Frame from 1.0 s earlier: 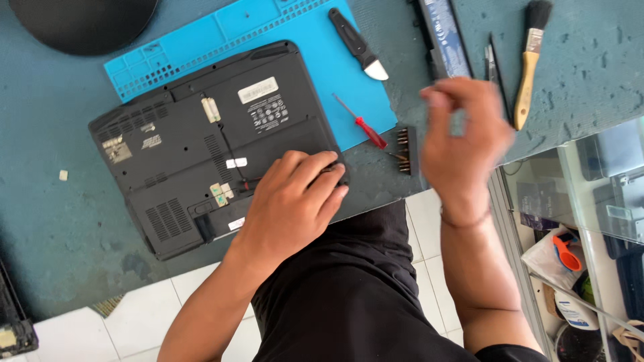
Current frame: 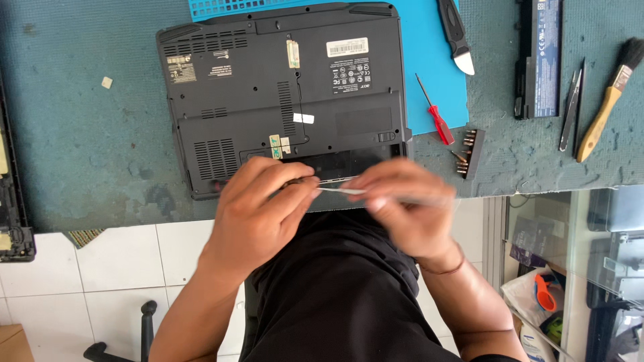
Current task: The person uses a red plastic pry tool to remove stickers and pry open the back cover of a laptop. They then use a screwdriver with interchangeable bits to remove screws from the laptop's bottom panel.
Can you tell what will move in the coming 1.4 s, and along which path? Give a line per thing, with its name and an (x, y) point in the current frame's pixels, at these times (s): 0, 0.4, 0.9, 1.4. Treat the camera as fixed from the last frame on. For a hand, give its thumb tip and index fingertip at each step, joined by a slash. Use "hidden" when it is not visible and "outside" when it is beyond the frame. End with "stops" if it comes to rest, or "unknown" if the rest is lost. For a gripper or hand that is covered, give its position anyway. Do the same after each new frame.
thin metal pry tool: (382, 195) (341, 229) (339, 236) (335, 242)
black and red precision screwdriver: (262, 184) (215, 188) stops
left hand: (317, 183)/(313, 184) (278, 187)/(263, 172) (287, 182)/(266, 171) (288, 183)/(267, 172)
right hand: (368, 198)/(360, 198) (315, 220)/(308, 207) (312, 220)/(304, 208) (309, 222)/(303, 211)

